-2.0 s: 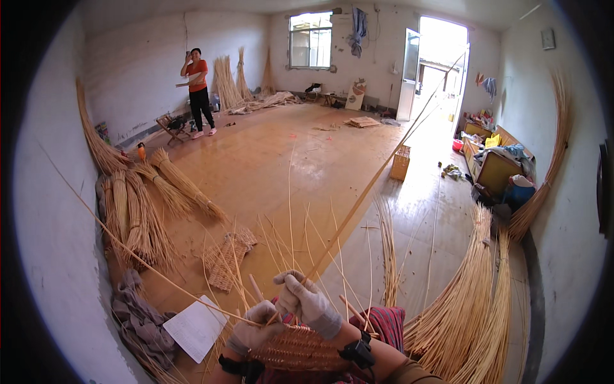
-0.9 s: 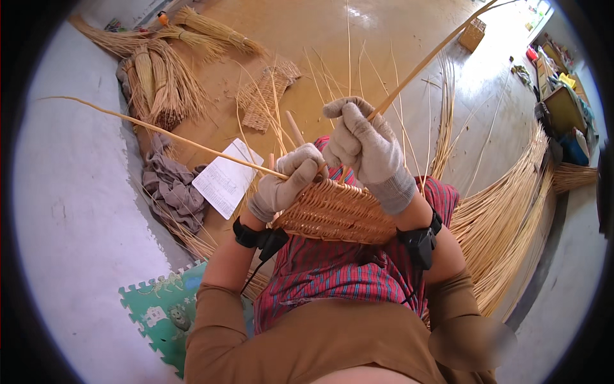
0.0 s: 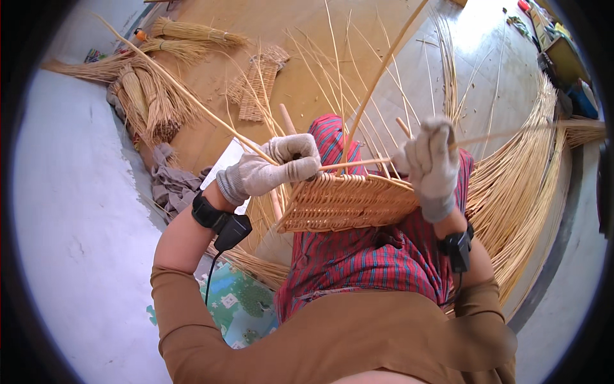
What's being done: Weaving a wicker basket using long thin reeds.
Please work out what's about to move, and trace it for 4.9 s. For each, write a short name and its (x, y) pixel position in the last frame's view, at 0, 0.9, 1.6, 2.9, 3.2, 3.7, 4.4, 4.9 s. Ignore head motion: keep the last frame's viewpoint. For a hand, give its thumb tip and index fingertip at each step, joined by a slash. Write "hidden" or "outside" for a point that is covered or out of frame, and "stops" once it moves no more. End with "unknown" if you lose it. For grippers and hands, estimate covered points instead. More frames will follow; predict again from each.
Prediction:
partly woven wicker basket: (345, 202) (338, 208) (339, 215) (361, 207) (351, 208) (349, 211) (352, 213) (359, 208)
left hand: (316, 167)/(315, 171) (329, 183)/(329, 170) (332, 186)/(324, 178) (330, 188)/(311, 176) (331, 195)/(314, 186) (332, 199)/(328, 162) (329, 196)/(322, 149) (317, 210)/(312, 176)
right hand: (443, 130)/(423, 128) (408, 177)/(392, 177) (407, 180)/(393, 186) (354, 141)/(355, 148) (312, 170)/(313, 153) (308, 180)/(304, 169) (409, 85)/(395, 68) (457, 178)/(447, 164)

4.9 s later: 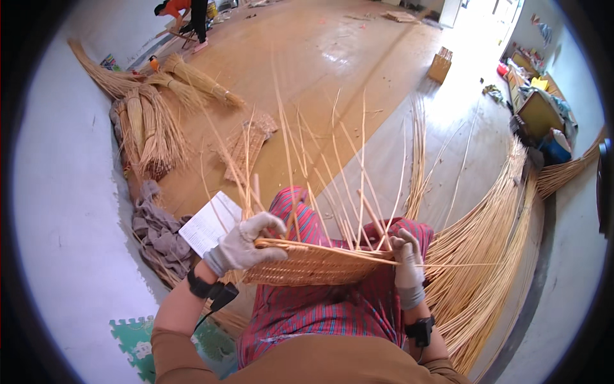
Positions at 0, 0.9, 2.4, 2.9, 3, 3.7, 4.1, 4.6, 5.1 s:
partly woven wicker basket: (319, 264) (325, 231) (359, 229) (368, 237) (370, 237) (372, 236) (361, 236) (370, 233) (372, 235)
left hand: (283, 260)/(281, 232) (268, 233)/(266, 203) (321, 228)/(312, 216) (329, 245)/(323, 227) (333, 245)/(331, 228) (333, 239)/(326, 223) (340, 239)/(341, 211) (336, 236)/(342, 213) (350, 246)/(342, 228)
right hand: (409, 242)/(401, 231) (413, 178)/(403, 168) (440, 221)/(448, 201) (429, 240)/(449, 226) (432, 243)/(447, 232) (377, 263)/(374, 253) (317, 177)/(328, 160) (444, 220)/(440, 205) (438, 242)/(431, 235)

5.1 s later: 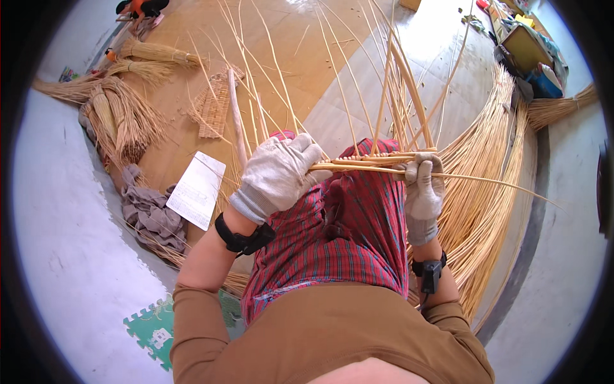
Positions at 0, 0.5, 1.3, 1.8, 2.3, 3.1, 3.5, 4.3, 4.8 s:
partly woven wicker basket: (350, 161) (358, 159) (343, 164) (336, 154) (332, 163) (353, 152) (331, 157) (342, 151) (338, 145)
small knife with wooden handle: hidden hidden hidden hidden hidden (450, 237) (446, 227) (441, 215) (344, 162)
left hand: (326, 177)/(315, 158) (329, 168)/(314, 162) (338, 178)/(325, 140) (333, 156)/(331, 118) (329, 175)/(339, 132) (291, 118)/(292, 98) (287, 118)/(283, 103) (297, 111)/(307, 100) (310, 97)/(307, 83)
right hand: (428, 164)/(418, 156) (424, 163)/(417, 156) (294, 88)/(304, 85) (331, 155)/(331, 129) (334, 166)/(335, 147) (308, 161)/(310, 154) (414, 203)/(421, 203) (438, 217)/(434, 223) (363, 186)/(357, 161)

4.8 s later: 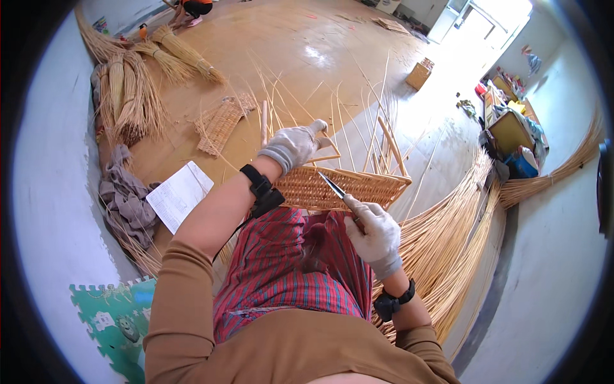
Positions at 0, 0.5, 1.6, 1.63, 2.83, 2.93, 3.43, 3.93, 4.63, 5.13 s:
small knife with wooden handle: (341, 195) (336, 191) (330, 186) (330, 186) (329, 176) (329, 176) (355, 183) (349, 172) (348, 281) (347, 280)
left hand: (320, 141)/(320, 129) (320, 139)/(320, 126) (321, 138)/(319, 125) (322, 138)/(320, 124) (310, 126)/(315, 114) (313, 132)/(318, 121) (313, 134)/(313, 122) (313, 136)/(317, 121) (309, 147)/(327, 141) (327, 146)/(321, 136)
right hand: (351, 220)/(351, 198) (343, 212)/(342, 191) (338, 202)/(336, 188) (339, 204)/(336, 189) (331, 179)/(325, 172) (329, 186)/(329, 174) (363, 200)/(361, 187) (352, 186)/(350, 176) (354, 279)/(347, 271) (347, 172)/(348, 169)

